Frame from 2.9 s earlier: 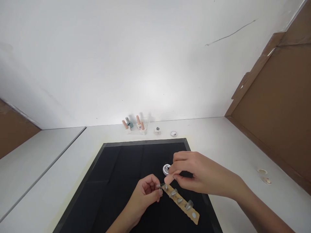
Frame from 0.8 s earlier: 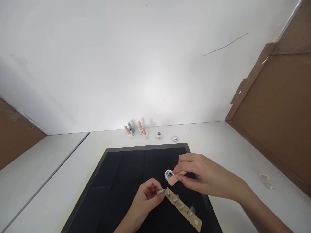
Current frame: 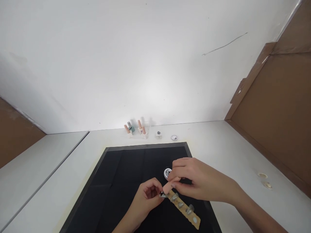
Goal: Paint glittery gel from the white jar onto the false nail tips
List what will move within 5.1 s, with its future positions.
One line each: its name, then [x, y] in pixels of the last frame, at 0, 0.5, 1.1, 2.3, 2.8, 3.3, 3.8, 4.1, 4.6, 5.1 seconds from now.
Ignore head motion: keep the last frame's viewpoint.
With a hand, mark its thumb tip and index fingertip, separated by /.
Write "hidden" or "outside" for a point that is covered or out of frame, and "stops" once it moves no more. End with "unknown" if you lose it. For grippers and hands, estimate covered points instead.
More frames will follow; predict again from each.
pink-handled nail polish brush: [169, 186] [171, 187] [174, 186] [169, 181] [174, 186] [171, 183] [173, 186] [176, 188] [171, 181] [173, 188]
right hand: [177, 180]/[173, 188] [178, 180]/[180, 192] [182, 180]/[186, 191] [177, 176]/[170, 184] [180, 181]/[175, 190] [179, 179]/[172, 186] [179, 181]/[175, 190] [181, 182]/[179, 194] [178, 175]/[172, 184] [179, 181]/[175, 190]

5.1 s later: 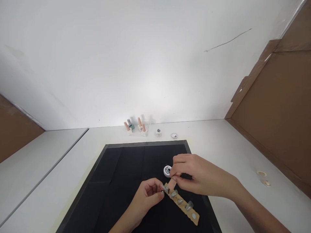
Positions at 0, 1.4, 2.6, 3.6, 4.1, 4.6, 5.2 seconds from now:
pink-handled nail polish brush: [172, 184] [168, 178] [172, 181] [171, 183] [171, 184] [170, 181] [169, 182]
right hand: [177, 178]/[174, 187] [173, 173]/[170, 179] [177, 173]/[175, 182] [177, 174]/[175, 183] [176, 177]/[175, 186] [175, 174]/[173, 182] [173, 175]/[171, 183]

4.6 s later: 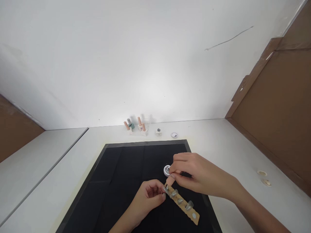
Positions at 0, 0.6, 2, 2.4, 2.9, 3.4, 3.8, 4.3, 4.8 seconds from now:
pink-handled nail polish brush: [171, 180] [169, 182] [172, 188] [169, 183] [169, 183] [171, 186] [171, 187] [176, 183] [210, 206]
false nail tip on metal stand: [166, 191] [167, 193] [168, 195] [168, 195] [168, 195] [169, 197] [169, 197] [167, 193] [157, 175]
left hand: [170, 195]/[166, 196] [170, 198]/[166, 198] [172, 200]/[167, 199] [171, 200]/[167, 200] [170, 201]/[167, 202] [171, 201]/[167, 201] [171, 200]/[167, 201] [171, 196]/[166, 197] [159, 177]/[157, 178]
right hand: [176, 173]/[174, 181] [173, 174]/[172, 182] [175, 179]/[179, 190] [174, 175]/[174, 184] [175, 175]/[175, 185] [176, 176]/[178, 186] [177, 178]/[179, 188] [181, 176]/[178, 185] [219, 201]/[215, 214]

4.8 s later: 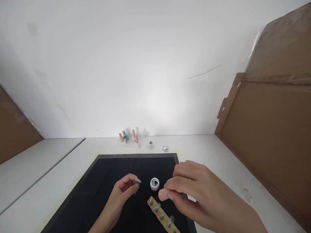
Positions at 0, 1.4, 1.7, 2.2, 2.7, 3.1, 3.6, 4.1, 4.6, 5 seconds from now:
pink-handled nail polish brush: [164, 194] [179, 161] [181, 158] [177, 160] [175, 159] [178, 162] [177, 155] [175, 150] [174, 153] [177, 158]
false nail tip on metal stand: [138, 181] [167, 166] [166, 166] [167, 168] [167, 169] [162, 163] [155, 154] [158, 159] [157, 160] [158, 163]
left hand: [140, 183]/[139, 184] [165, 166]/[164, 169] [163, 166]/[163, 170] [163, 170]/[164, 171] [163, 169]/[162, 172] [159, 163]/[160, 166] [155, 155]/[155, 159] [156, 160]/[154, 162] [155, 161]/[154, 162] [156, 163]/[155, 164]
right hand: [170, 190]/[167, 200] [188, 160]/[182, 163] [188, 159]/[181, 161] [184, 159]/[179, 162] [186, 159]/[178, 159] [186, 162]/[180, 163] [189, 158]/[178, 154] [189, 155]/[176, 147] [189, 157]/[177, 152] [196, 160]/[183, 157]

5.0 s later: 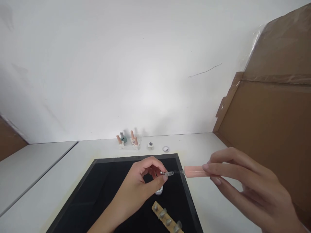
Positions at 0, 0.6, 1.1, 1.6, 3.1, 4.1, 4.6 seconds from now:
pink-handled nail polish brush: [195, 172] [211, 187] [224, 192] [207, 179] [195, 179] [193, 167] [185, 171]
false nail tip on metal stand: [169, 173] [176, 185] [172, 182] [165, 177] [167, 175] [160, 169] [165, 174]
left hand: [166, 174]/[165, 175] [174, 185]/[172, 188] [170, 181]/[168, 185] [164, 176]/[161, 181] [165, 176]/[164, 178] [159, 169]/[159, 172] [164, 174]/[165, 176]
right hand: [217, 173]/[205, 172] [236, 192]/[220, 190] [252, 195]/[233, 192] [229, 183]/[213, 179] [213, 183]/[198, 181] [208, 170]/[196, 169] [201, 171]/[191, 172]

